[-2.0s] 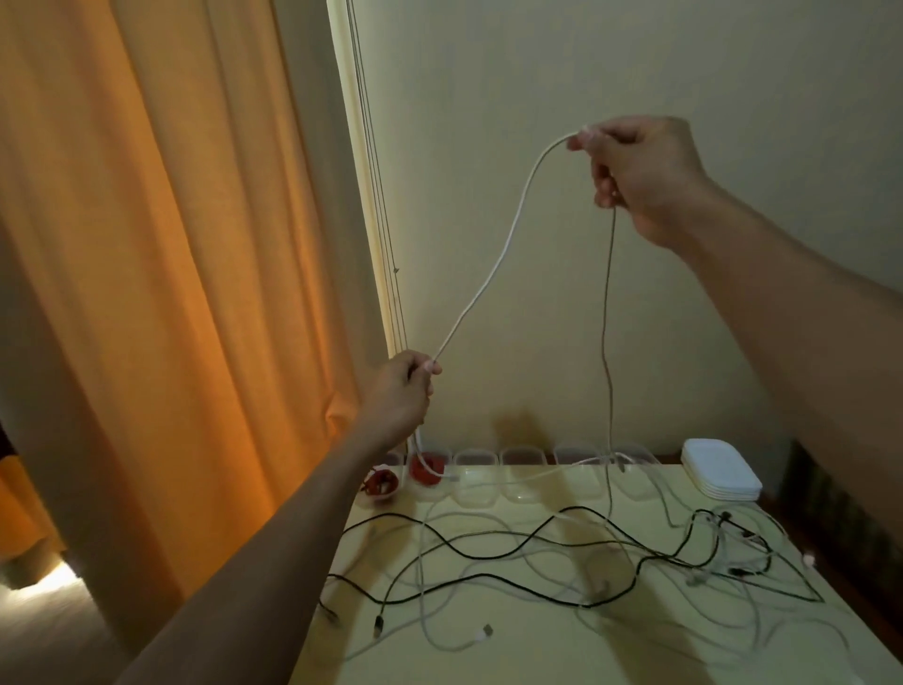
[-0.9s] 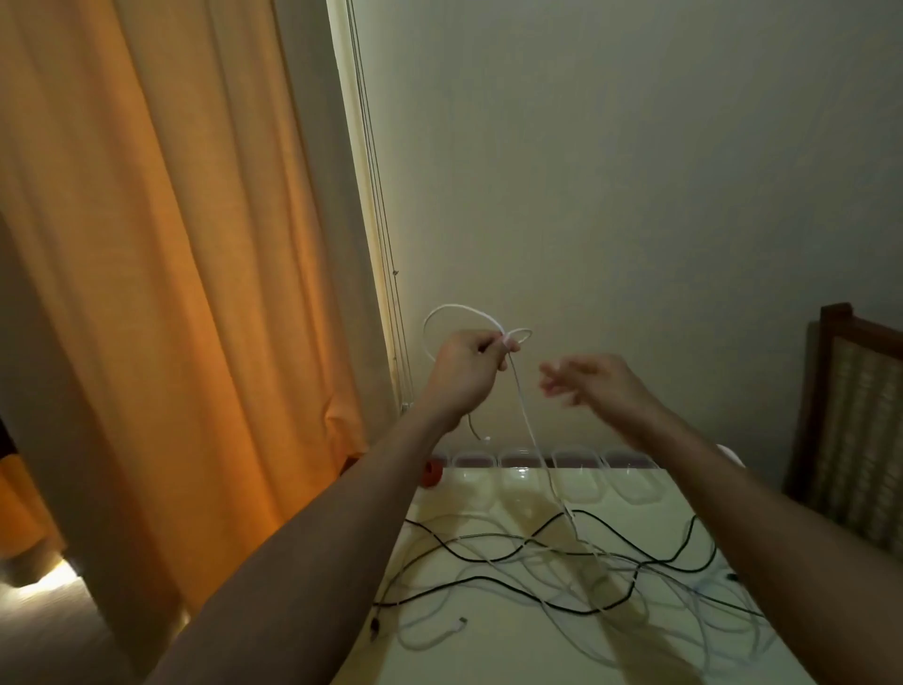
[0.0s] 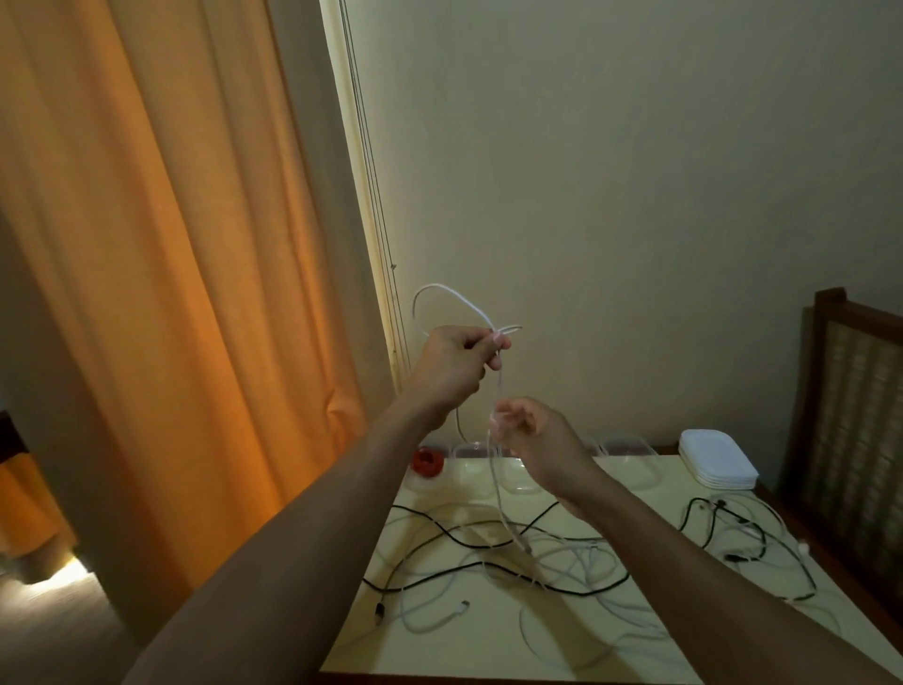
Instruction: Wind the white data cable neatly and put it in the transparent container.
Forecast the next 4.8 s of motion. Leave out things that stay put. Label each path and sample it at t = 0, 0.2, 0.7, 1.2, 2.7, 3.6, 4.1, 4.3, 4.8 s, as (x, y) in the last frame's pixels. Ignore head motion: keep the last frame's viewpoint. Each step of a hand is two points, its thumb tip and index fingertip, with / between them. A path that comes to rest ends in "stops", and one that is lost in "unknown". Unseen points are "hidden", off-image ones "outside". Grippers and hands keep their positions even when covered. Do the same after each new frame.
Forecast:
white data cable: (487, 322) (500, 338) (510, 417) (589, 425) (605, 650) outside outside outside outside
left hand: (494, 333)/(508, 346) (508, 345)/(518, 360) (473, 388)/(484, 404) (529, 423)/(541, 443) (547, 480)/(567, 422) outside outside outside outside
right hand: (488, 419)/(490, 408) (515, 421)/(508, 433) (599, 424)/(612, 397) (583, 432)/(578, 446) outside outside outside outside outside

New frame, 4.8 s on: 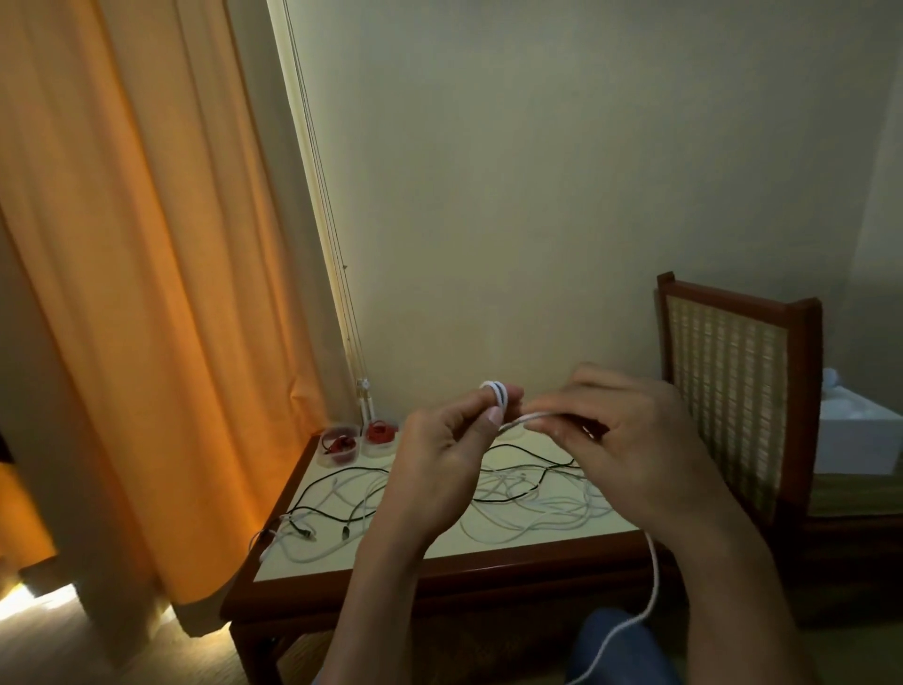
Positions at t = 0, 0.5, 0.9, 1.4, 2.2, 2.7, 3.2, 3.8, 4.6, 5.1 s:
white data cable: (499, 404) (511, 414) (469, 367) (470, 370) (510, 450) (446, 383) (426, 362) (504, 416) (463, 395) (429, 334)
left hand: (492, 410)/(519, 390) (478, 419)/(540, 414) (444, 377)/(484, 331) (435, 377)/(475, 336) (486, 452)/(527, 457) (440, 417)/(482, 358) (423, 403)/(425, 328) (480, 442)/(537, 408) (456, 439)/(504, 376) (436, 394)/(435, 308)
right hand: (533, 418)/(517, 404) (523, 361)/(519, 353) (494, 413)/(484, 431) (523, 423)/(523, 423) (561, 368)/(558, 355) (504, 382)/(498, 376) (505, 444)/(493, 423) (532, 416)/(527, 401) (503, 372)/(478, 353) (491, 400)/(479, 398)

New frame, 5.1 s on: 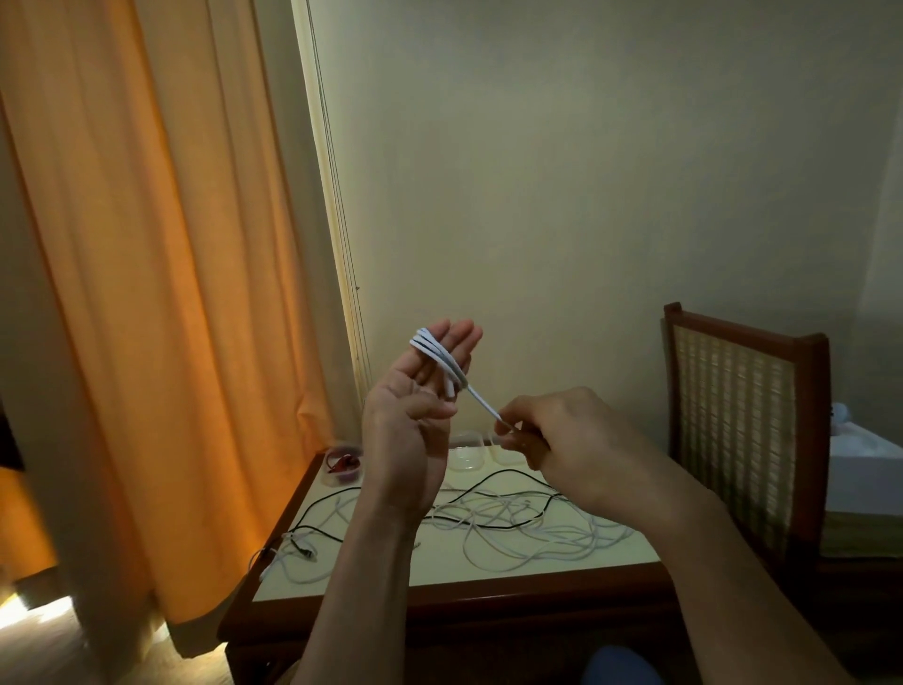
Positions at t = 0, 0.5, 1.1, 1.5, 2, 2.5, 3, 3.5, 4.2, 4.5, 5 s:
white data cable: (443, 359) (507, 408) (522, 408) (503, 401) (517, 395) (521, 382) (528, 376) (513, 386) (513, 387) (505, 383) (510, 363)
left hand: (448, 418)/(449, 334) (519, 439)/(530, 416) (532, 439)/(548, 428) (521, 427)/(540, 414) (517, 402)/(522, 393) (509, 381)/(517, 368) (507, 374)/(515, 370) (491, 373)/(501, 372) (490, 373)/(500, 368) (488, 368)/(491, 361) (494, 358)/(498, 354)
right hand: (501, 425)/(489, 422) (513, 417)/(525, 411) (533, 366)/(528, 330) (533, 381)/(521, 372) (540, 373)/(524, 356) (541, 371)/(526, 347) (547, 359)/(544, 333) (551, 352)/(538, 334) (530, 371)/(503, 371) (532, 374)/(509, 383) (528, 362)/(533, 346)

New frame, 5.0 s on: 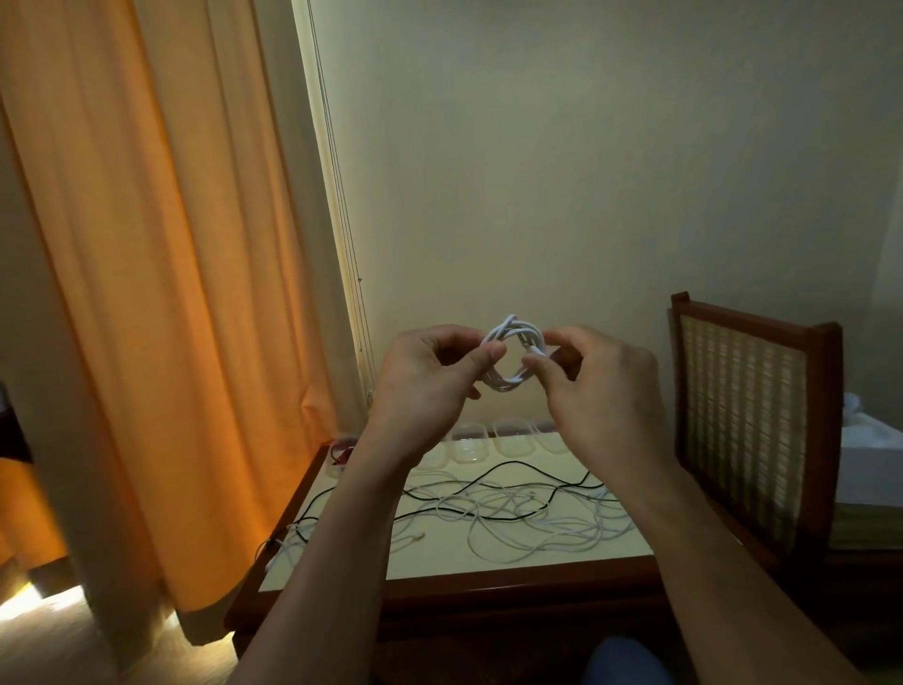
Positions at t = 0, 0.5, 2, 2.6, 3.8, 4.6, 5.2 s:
white data cable: (514, 353) (493, 381) (452, 443) (400, 409) (386, 427) (385, 420) (391, 423)
white data cable: hidden hidden (453, 520) (453, 520) (453, 520) (453, 520) (410, 496)
left hand: (497, 347)/(501, 344) (476, 366)/(480, 372) (439, 449)/(444, 454) (394, 436)/(394, 444) (379, 446)/(381, 450) (373, 445)/(378, 442) (381, 498)/(375, 505)
right hand: (532, 351)/(536, 336) (520, 374)/(524, 373) (480, 444)/(476, 442) (418, 431)/(417, 430) (401, 446)/(398, 450) (409, 439)/(408, 444) (426, 485)/(423, 485)

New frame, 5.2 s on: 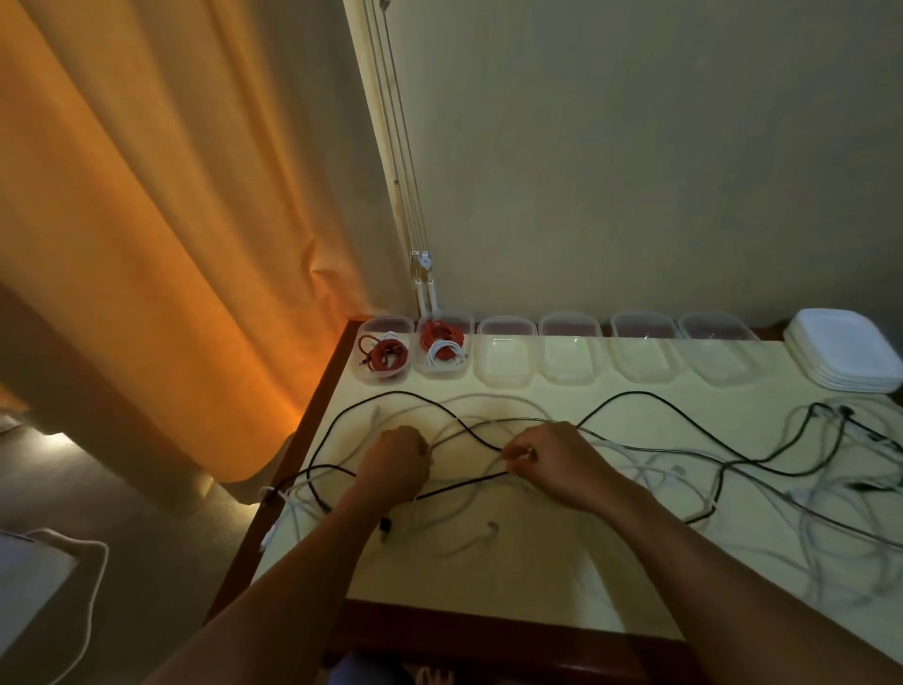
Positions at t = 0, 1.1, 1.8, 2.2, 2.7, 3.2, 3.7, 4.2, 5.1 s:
white data cable: (473, 421) (699, 85) (602, 129) (734, 70) outside outside outside outside (563, 112)
left hand: (430, 453)/(421, 459) (478, 232)/(502, 262) outside (692, 13)/(726, 36) outside (536, 44)/(584, 73) (540, 72)/(575, 111) (636, 30)/(696, 5) outside
right hand: (507, 461)/(501, 453) outside (824, 255)/(749, 235) outside outside outside outside (825, 48)/outside (710, 260)/(721, 304)

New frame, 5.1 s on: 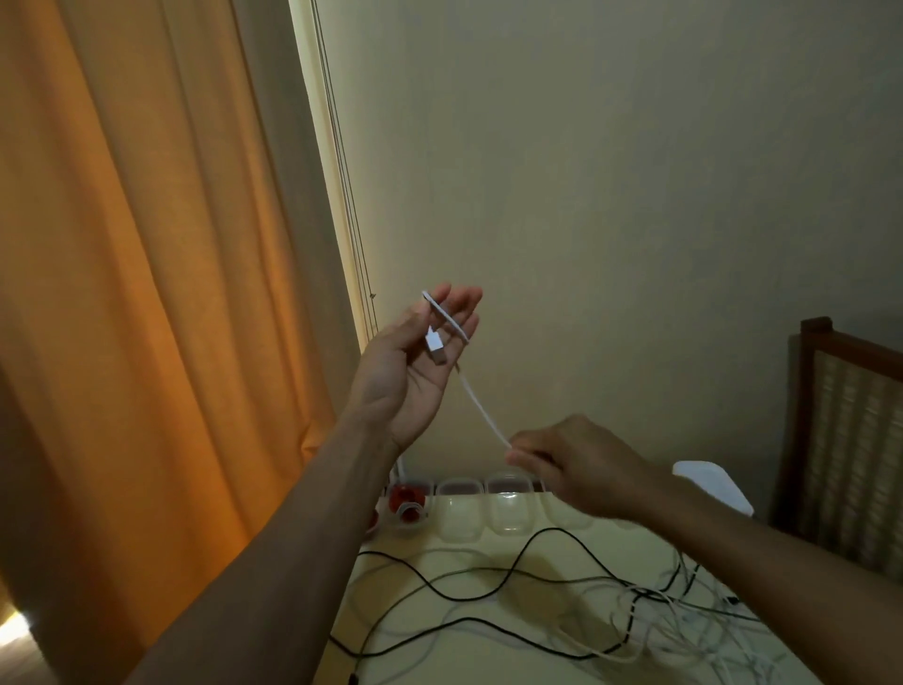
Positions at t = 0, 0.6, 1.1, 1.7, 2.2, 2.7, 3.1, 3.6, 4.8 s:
white data cable: (463, 370) (524, 425) (438, 380) (471, 443) (526, 490) (475, 410) (463, 424) (502, 425) (449, 388)
left hand: (432, 309)/(457, 297) (502, 430)/(536, 444) (418, 369)/(447, 347) (457, 447)/(473, 450) (513, 487)/(549, 501) (462, 406)/(498, 388) (445, 405)/(481, 394) (475, 400)/(530, 417) (435, 393)/(464, 376)
right hand: (510, 449)/(526, 467) (543, 340)/(548, 325) (528, 468)/(520, 485) (580, 428)/(574, 420) (563, 368)/(563, 360) (521, 485)/(521, 504) (534, 494)/(558, 516) (512, 368)/(512, 355) (544, 452)/(532, 443)

